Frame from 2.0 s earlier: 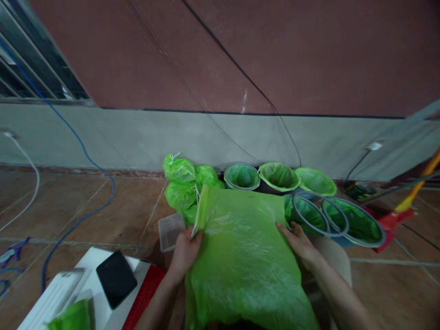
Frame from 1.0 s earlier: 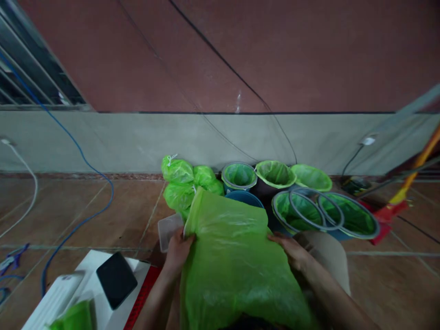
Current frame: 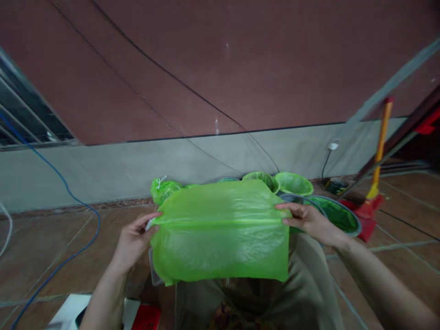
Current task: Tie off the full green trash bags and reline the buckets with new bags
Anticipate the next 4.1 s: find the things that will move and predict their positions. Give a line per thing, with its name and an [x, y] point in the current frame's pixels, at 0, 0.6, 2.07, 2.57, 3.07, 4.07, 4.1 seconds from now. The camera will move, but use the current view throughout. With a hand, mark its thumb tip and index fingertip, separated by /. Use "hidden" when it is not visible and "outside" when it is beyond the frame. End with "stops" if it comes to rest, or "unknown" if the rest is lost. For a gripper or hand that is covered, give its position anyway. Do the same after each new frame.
green plastic trash bag: [221, 233] [220, 228] [202, 266] [202, 277] [219, 218] [235, 227] [235, 227]
left hand: [162, 226]/[161, 215] [156, 219]/[155, 217] [176, 246]/[178, 247] [172, 259]/[176, 259] [206, 206]/[204, 198] [227, 217]/[229, 221] [227, 217]/[229, 221]
right hand: [281, 221]/[273, 209] [286, 211]/[284, 212] [228, 245]/[227, 247] [236, 259]/[233, 257] [243, 215]/[243, 215] [235, 213]/[234, 213] [235, 213]/[234, 213]

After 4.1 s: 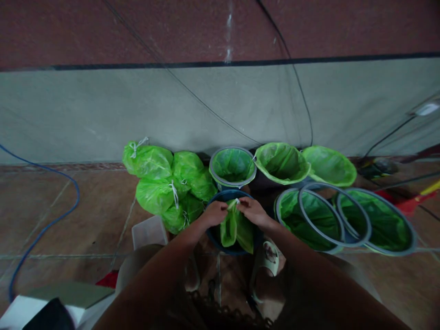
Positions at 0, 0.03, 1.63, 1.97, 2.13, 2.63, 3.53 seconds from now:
left hand: [225, 213]/[228, 219] [225, 213]/[228, 218] [223, 232]/[215, 229] [230, 234]/[227, 230] [224, 244]/[224, 241] unknown
right hand: [237, 206]/[235, 205] [237, 206]/[235, 206] [272, 205]/[267, 201] [245, 208]/[242, 193] [244, 209]/[244, 204] [267, 210]/[264, 207] [247, 202]/[244, 204]

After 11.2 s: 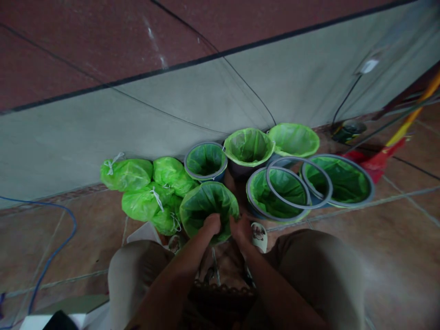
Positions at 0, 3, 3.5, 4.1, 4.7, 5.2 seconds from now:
green plastic trash bag: [209, 212] [209, 215] [207, 215] [206, 219] stops
blue plastic bucket: [209, 214] [209, 217] [207, 216] [206, 220] [209, 222] [208, 223]
left hand: [219, 223]/[220, 221] [217, 212]/[217, 208] unknown

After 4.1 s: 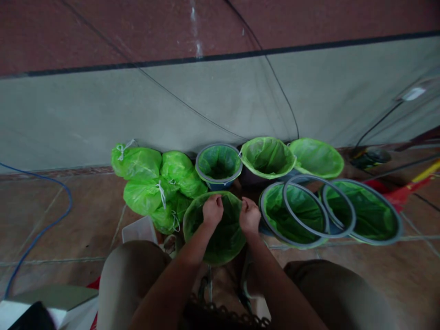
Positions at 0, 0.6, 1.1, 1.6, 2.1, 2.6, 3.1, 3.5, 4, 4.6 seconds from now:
grey plastic bucket rim ring: [319, 206] [319, 206] [319, 206] [316, 194] [213, 211] [211, 211] [216, 217] [220, 223] stops
left hand: [221, 198]/[222, 197] [216, 199]/[218, 196] [200, 195]/[199, 188] [196, 199]/[196, 198] [180, 174]/[191, 183] [186, 184]/[187, 189] [188, 185]/[188, 190] [191, 193]/[196, 195] [193, 197]/[195, 199] [193, 204]/[194, 198]
right hand: [245, 202]/[242, 199] [236, 206]/[236, 205] [265, 196]/[269, 192] [293, 203]/[291, 200] [226, 254]/[219, 252] [230, 253]/[220, 216] [245, 196]/[250, 186] [250, 203]/[250, 196] [248, 205]/[247, 198] [247, 210]/[252, 210]

